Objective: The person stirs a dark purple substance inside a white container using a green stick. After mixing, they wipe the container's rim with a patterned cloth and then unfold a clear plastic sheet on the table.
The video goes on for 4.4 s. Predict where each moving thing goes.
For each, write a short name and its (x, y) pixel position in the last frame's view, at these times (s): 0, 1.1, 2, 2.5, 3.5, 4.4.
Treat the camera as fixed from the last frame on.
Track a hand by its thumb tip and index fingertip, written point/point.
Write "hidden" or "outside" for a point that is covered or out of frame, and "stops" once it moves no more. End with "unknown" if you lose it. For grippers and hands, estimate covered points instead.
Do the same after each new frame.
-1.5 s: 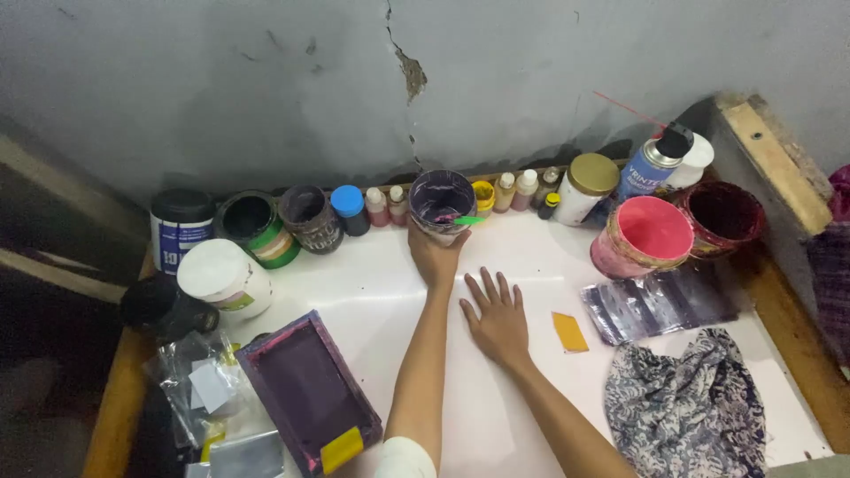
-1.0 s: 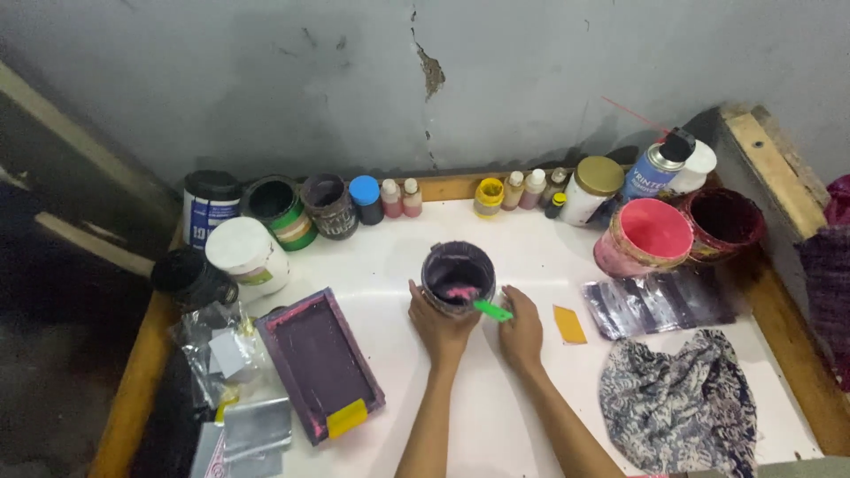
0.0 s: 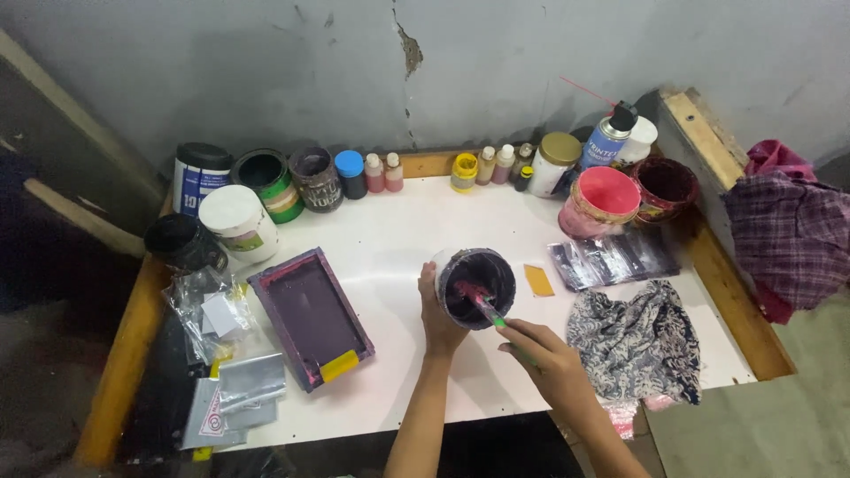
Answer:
white container of dark purple ink: (474, 287) (490, 300) (496, 302) (499, 307) (504, 309) (490, 302)
green-handled stirring spatula: (493, 316) (512, 314) (527, 321) (507, 325) (517, 343) (521, 331)
left hand: (481, 302)/(430, 269) (489, 311)/(453, 279) (491, 311)/(461, 280) (499, 319)/(464, 282) (501, 319)/(474, 282) (492, 316)/(452, 277)
right hand: (506, 351)/(499, 327) (521, 352)/(518, 332) (529, 347)/(529, 330) (537, 365)/(506, 347) (557, 385)/(515, 366) (541, 340)/(535, 329)

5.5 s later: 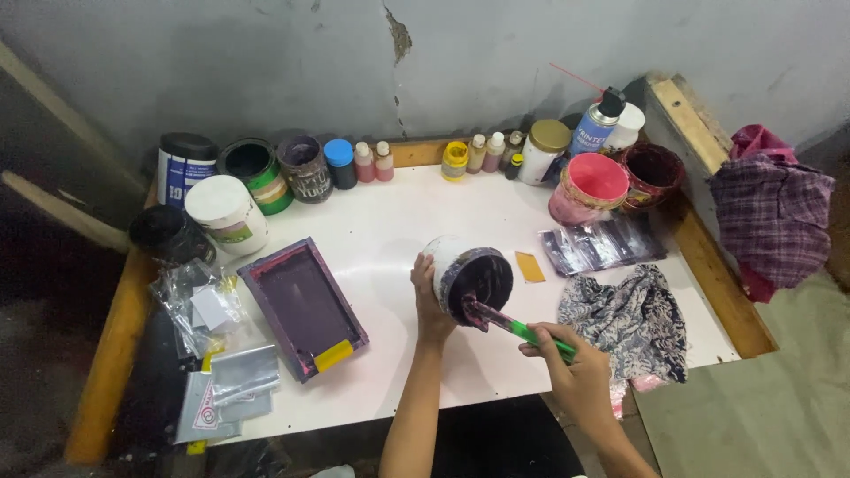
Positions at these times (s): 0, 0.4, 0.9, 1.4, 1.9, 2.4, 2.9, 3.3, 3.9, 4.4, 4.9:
white container of dark purple ink: (469, 281) (467, 280) (478, 285) (482, 286) (483, 288) (485, 289) (488, 291) stops
green-handled stirring spatula: (513, 327) (515, 329) (519, 308) (523, 304) (484, 330) (485, 323) (502, 307) (507, 312) (509, 309) (513, 315) (516, 326)
left hand: (473, 298)/(435, 266) (469, 290)/(433, 266) (481, 300)/(444, 268) (476, 292)/(447, 266) (489, 307)/(447, 266) (482, 297)/(448, 266) (489, 301)/(455, 269) (489, 303)/(459, 270) (488, 303)/(458, 268) (482, 297)/(456, 267) (489, 301)/(462, 271)
right hand: (538, 337)/(531, 327) (542, 339)/(534, 331) (528, 337)/(527, 314) (528, 324)/(529, 305) (494, 366)/(488, 345) (523, 361)/(487, 343) (543, 345)/(504, 325) (548, 350)/(510, 328) (535, 350)/(511, 332) (526, 351)/(518, 330) (535, 352)/(522, 340)

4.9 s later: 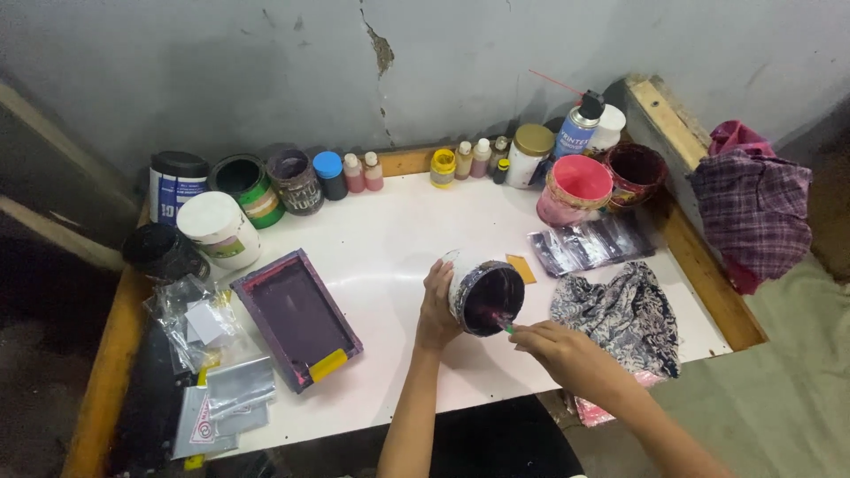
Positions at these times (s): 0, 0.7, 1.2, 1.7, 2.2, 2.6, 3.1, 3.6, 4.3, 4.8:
white container of dark purple ink: (483, 293) (477, 292) (474, 271) (480, 286) (479, 287) (485, 291) stops
green-handled stirring spatula: (507, 327) (514, 324) (503, 306) (496, 336) (499, 307) (502, 305) (516, 322) (520, 316) (501, 331) (516, 308)
right hand: (527, 352)/(513, 341) (536, 326)/(526, 321) (524, 315)/(512, 304) (505, 358)/(493, 334) (518, 343)/(502, 322) (544, 344)/(505, 322) (514, 328)/(504, 317) (543, 316)/(532, 313) (518, 343)/(501, 355) (528, 327)/(531, 311)

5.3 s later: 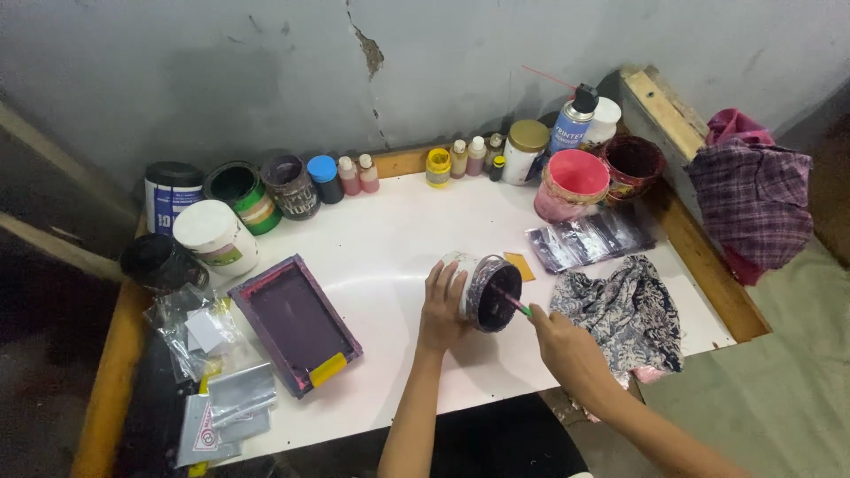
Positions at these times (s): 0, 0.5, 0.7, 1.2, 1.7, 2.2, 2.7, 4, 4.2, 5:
white container of dark purple ink: (483, 291) (485, 293) (481, 292) (476, 284) (472, 280) (464, 277) (459, 274) (466, 277) (466, 277) (477, 287)
green-handled stirring spatula: (519, 305) (508, 317) (506, 313) (491, 313) (495, 313) (502, 312) (506, 311) (507, 312) (507, 312) (497, 330)
left hand: (488, 310)/(465, 275) (487, 309)/(463, 270) (483, 307)/(453, 267) (488, 307)/(444, 267) (486, 302)/(438, 264) (483, 299)/(432, 263) (476, 296)/(423, 264) (478, 298)/(426, 262) (478, 297)/(428, 263) (483, 307)/(446, 268)
right hand: (534, 325)/(535, 309) (527, 326)/(521, 323) (521, 320)/(512, 317) (509, 318)/(490, 329) (516, 323)/(500, 335) (530, 333)/(513, 343) (535, 344)/(531, 323) (532, 345)/(529, 323) (534, 344)/(527, 324) (515, 359)/(511, 335)

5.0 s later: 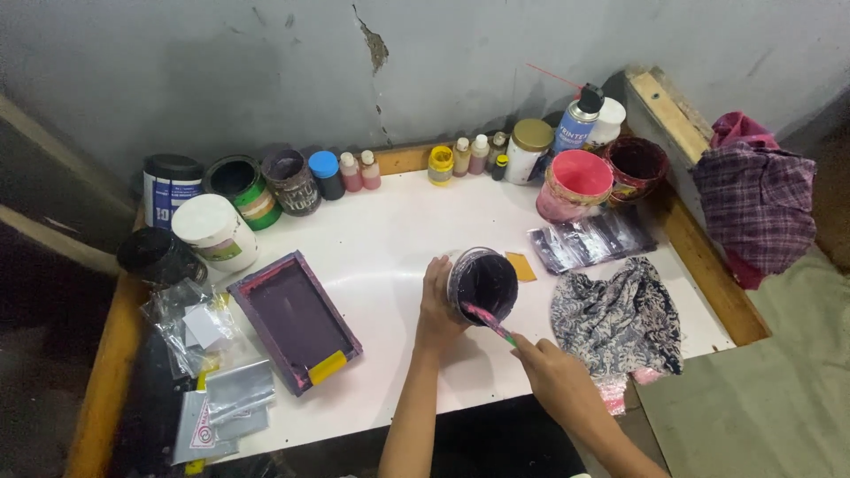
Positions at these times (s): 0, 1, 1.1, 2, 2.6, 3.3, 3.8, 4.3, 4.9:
green-handled stirring spatula: (499, 329) (497, 296) (490, 306) (512, 299) (504, 317) (530, 304) (531, 311) (537, 306) (532, 286)
left hand: (485, 306)/(449, 266) (486, 307)/(454, 268) (485, 310)/(454, 270) (486, 312)/(457, 269) (491, 308)/(465, 273) stops
right hand: (517, 358)/(513, 334) (512, 320)/(504, 301) (510, 333)/(498, 313) (532, 318)/(513, 298) (525, 331)/(516, 326) (552, 324)/(540, 316) (553, 324)/(548, 327) (561, 328)/(550, 322) (561, 309)/(540, 295)

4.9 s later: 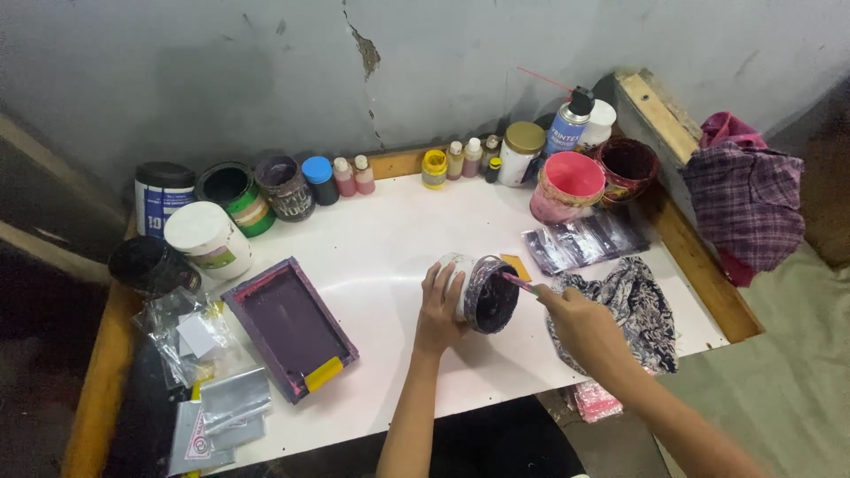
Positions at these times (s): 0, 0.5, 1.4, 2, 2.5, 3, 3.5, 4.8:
white container of dark purple ink: (481, 292) (476, 289) (466, 282) (463, 279) (465, 279) (467, 281) (436, 257) (407, 179)
green-handled stirring spatula: (527, 287) (516, 312) (504, 316) (502, 343) (513, 317) (511, 308) (480, 249) (421, 181)
black and white patterned cloth: (619, 313) (619, 313) (619, 313) (619, 313) (619, 313) (619, 313) (613, 317) (512, 340)
left hand: (478, 308)/(465, 271) (472, 303)/(462, 269) (478, 299)/(435, 264) (475, 303)/(430, 265) (480, 306)/(429, 266) (478, 303)/(435, 266) (460, 281)/(403, 251) (463, 322)/(459, 341)
right hand: (556, 309)/(535, 296) (529, 324)/(526, 324) (519, 336)/(516, 327) (550, 386)/(527, 360) (539, 346)/(537, 324) (530, 326)/(524, 308) (577, 308)/(608, 295) (475, 335)/(486, 359)

